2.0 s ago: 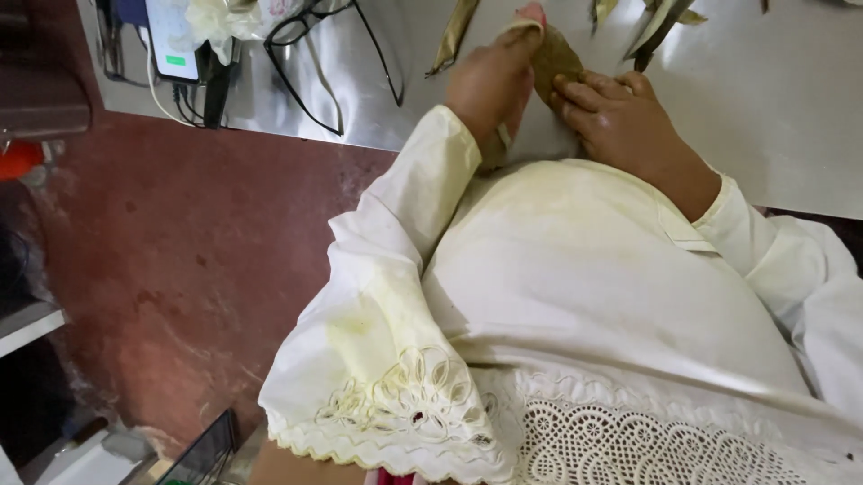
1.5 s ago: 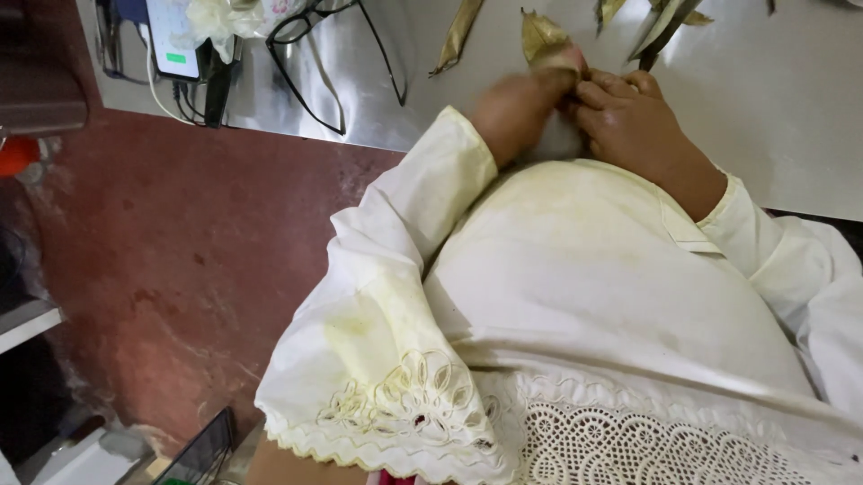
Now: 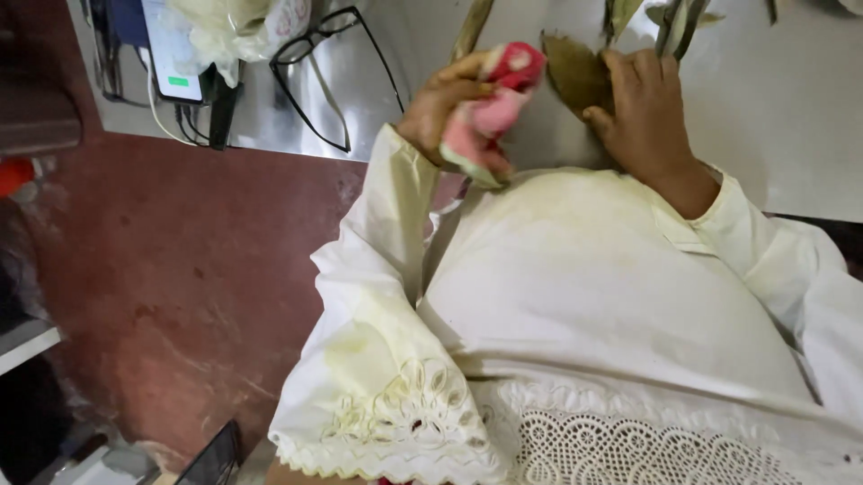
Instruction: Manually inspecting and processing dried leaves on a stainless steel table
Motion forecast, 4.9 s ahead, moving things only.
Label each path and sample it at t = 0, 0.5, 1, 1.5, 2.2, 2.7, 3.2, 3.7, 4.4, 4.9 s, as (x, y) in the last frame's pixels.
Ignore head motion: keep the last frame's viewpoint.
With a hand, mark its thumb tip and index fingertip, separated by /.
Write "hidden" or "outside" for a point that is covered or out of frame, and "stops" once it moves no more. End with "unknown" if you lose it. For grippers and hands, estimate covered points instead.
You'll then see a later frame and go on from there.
pink and red cloth: (491, 110) (489, 90) (526, 60) (542, 60) (504, 47) (463, 145) (463, 122) (539, 69) (507, 39) (533, 37)
broad dried leaf: (576, 74) (554, 64) (553, 63) (543, 41) (531, 80) (503, 61) (506, 77) (540, 67) (543, 75) (555, 74)
left hand: (489, 91)/(507, 58) (498, 89)/(497, 39) (511, 122)/(540, 68) (517, 119)/(554, 69) (498, 100)/(530, 38) (458, 128)/(478, 99) (468, 125)/(476, 83) (528, 108)/(546, 90) (495, 124)/(523, 59) (521, 96)/(546, 63)
right hand: (584, 113)/(603, 52) (589, 114)/(572, 81) (585, 135)/(565, 99) (586, 131)/(555, 97) (572, 149)/(538, 110) (546, 131)/(505, 111) (529, 132)/(523, 105) (584, 150)/(560, 120) (587, 149)/(554, 109) (591, 146)/(564, 115)

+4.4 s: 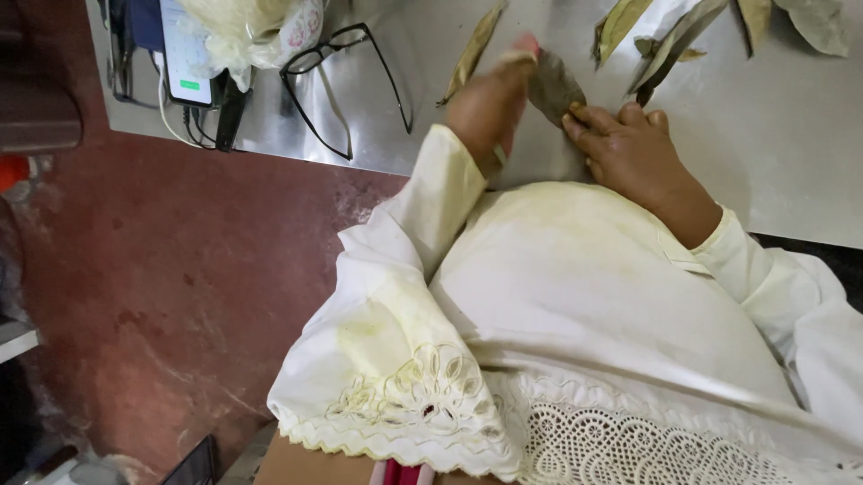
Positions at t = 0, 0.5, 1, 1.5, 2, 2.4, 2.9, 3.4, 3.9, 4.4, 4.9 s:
pink and red cloth: (520, 54) (546, 52) (564, 92) (550, 124) (520, 147) (506, 137) (468, 121) (473, 143) (415, 127) (454, 121) (459, 120)
broad dried leaf: (554, 88) (566, 87) (551, 67) (605, 84) (547, 96) (527, 72) (541, 99) hidden hidden hidden hidden
left hand: (505, 133)/(535, 73) (532, 108)/(557, 77) (548, 118)/(567, 105) (549, 106)/(573, 72) (520, 140)/(536, 132) (515, 110)/(535, 94) (459, 99)/(492, 67) (469, 123)/(501, 106) (405, 112)/(425, 73) (439, 114)/(458, 102) (432, 156)/(445, 141)
right hand: (594, 160)/(564, 120) (598, 156)/(573, 126) (596, 149)/(576, 130) (611, 164)/(611, 128) (559, 169)/(560, 115) (541, 146)/(544, 132) (583, 107)/(572, 106) outside outside (463, 100)/(479, 116) (483, 85)/(479, 73)

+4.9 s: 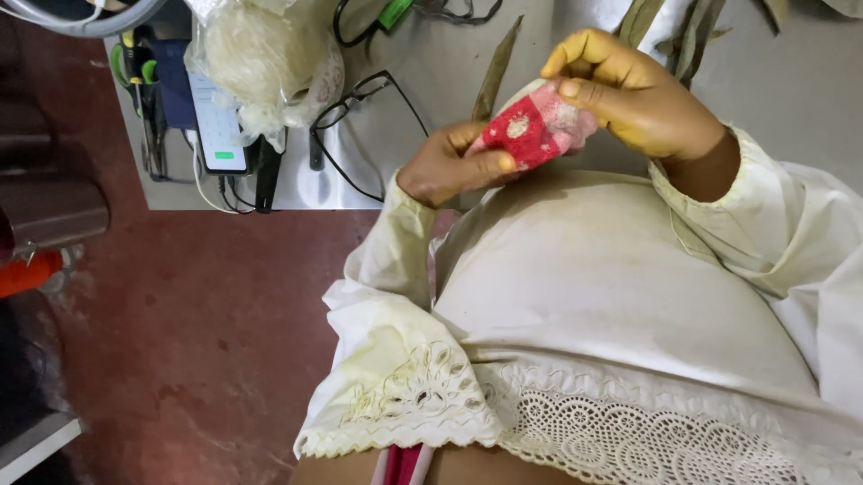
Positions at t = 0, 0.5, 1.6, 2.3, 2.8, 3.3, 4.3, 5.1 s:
pink and red cloth: (534, 125) (453, 155) (555, 86) (556, 94) (553, 87) (553, 88) (549, 95) (558, 84)
curled dried leaf: (496, 70) (496, 70) (572, 82) (569, 81) (585, 90) (569, 87) (575, 89) (576, 101)
left hand: (509, 165)/(517, 149) (400, 147)/(424, 151) (558, 87)/(551, 95) (555, 98)/(559, 94) (559, 103)/(556, 95) (554, 97)/(555, 95) (551, 100)/(543, 112) (557, 93)/(563, 78)
right hand: (559, 85)/(551, 75) (528, 129)/(509, 129) (588, 105)/(589, 90) (597, 98)/(583, 70) (564, 103)/(587, 72) unknown

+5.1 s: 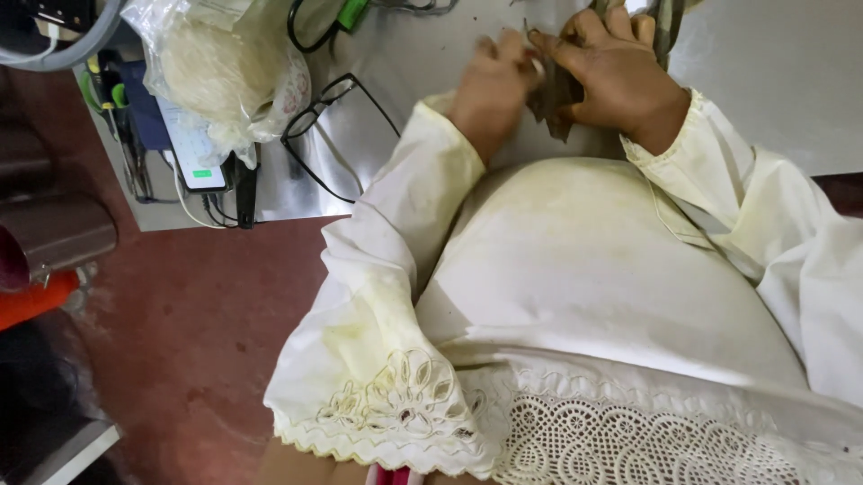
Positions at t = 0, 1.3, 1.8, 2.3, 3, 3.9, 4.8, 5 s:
pink and red cloth: (531, 70) (556, 85) (471, 115) (515, 119) (520, 103) (522, 93) (485, 111) (524, 82)
curled dried leaf: (553, 86) (562, 98) (546, 95) (526, 92) (530, 92) (539, 90) (530, 87) (550, 87)
left hand: (530, 80)/(535, 64) (549, 78)/(556, 47) (470, 87)/(478, 83) (514, 131)/(517, 132) (528, 122)/(527, 106) (505, 121)/(527, 87) (487, 80)/(496, 74) (521, 102)/(530, 89)
right hand: (559, 122)/(531, 37) (564, 136)/(538, 26) (555, 126)/(538, 91) (539, 94)/(553, 81) (555, 97)/(542, 92) (537, 113)/(532, 72) (539, 109)/(534, 75) (540, 112)/(549, 66)

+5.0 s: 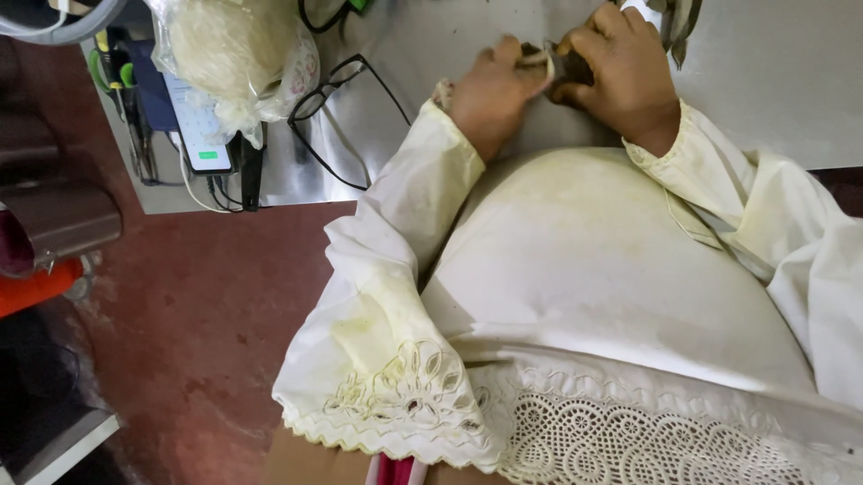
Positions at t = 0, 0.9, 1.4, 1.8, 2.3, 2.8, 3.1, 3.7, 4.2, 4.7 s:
pink and red cloth: (539, 65) (494, 91) (542, 97) (509, 92) (537, 87) (517, 98) (487, 97) (544, 84) (553, 109) (563, 115)
curled dried leaf: (566, 70) (553, 69) (562, 66) (561, 53) (580, 55) (561, 56) (554, 59) (553, 60) (562, 88) (575, 90)
left hand: (534, 85)/(545, 71) (497, 64)/(516, 43) (545, 101)/(565, 94) (515, 70)/(537, 45) (538, 87)/(534, 101) (533, 67)/(540, 63) (495, 75)/(507, 36) (542, 99)/(562, 79) (548, 119)/(569, 102) (569, 126)/(578, 112)
right hand: (554, 96)/(566, 48) (569, 97)/(577, 38) (589, 68)/(582, 62) (594, 54)/(588, 50) (596, 57)/(603, 50) (582, 79)/(583, 71) (583, 87)/(570, 79) (574, 87)/(583, 40) (573, 92)/(572, 80) (581, 88)/(581, 79)

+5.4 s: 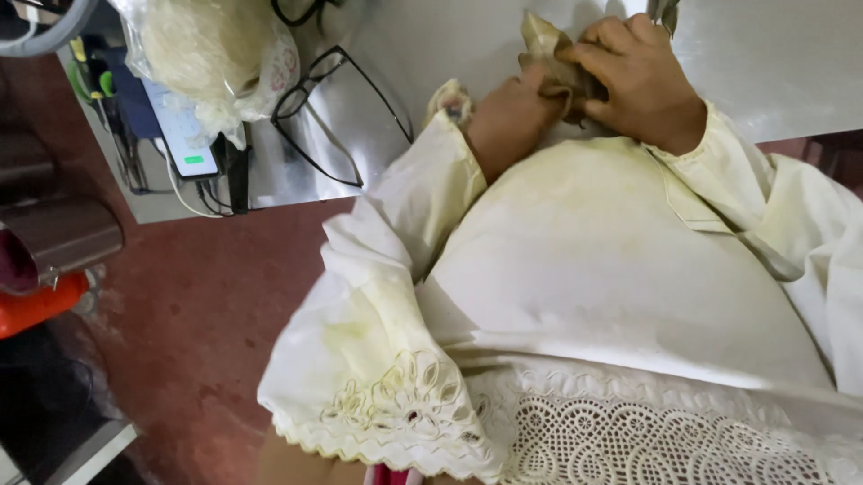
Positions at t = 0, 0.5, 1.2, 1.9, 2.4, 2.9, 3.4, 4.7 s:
pink and red cloth: (556, 94) (530, 64) (540, 70) (541, 31) (517, 30) (512, 44) (520, 16) (491, 55)
curled dried leaf: (558, 62) (559, 59) (554, 63) (561, 79) (545, 75) (546, 77) (541, 79) (553, 71)
left hand: (559, 115)/(565, 96) (534, 93)/(546, 76) (560, 78)/(568, 68) (557, 29)/(555, 30) (531, 29)/(511, 27) (509, 58)/(521, 31) (493, 44)/(505, 35) (509, 9)/outside
right hand: (576, 97)/(565, 51) (561, 122)/(561, 33) (566, 124)/(560, 45) (571, 127)/(571, 37) (570, 131)/(545, 57) (569, 130)/(541, 47) (568, 131)/(540, 47) (586, 126)/(551, 43)

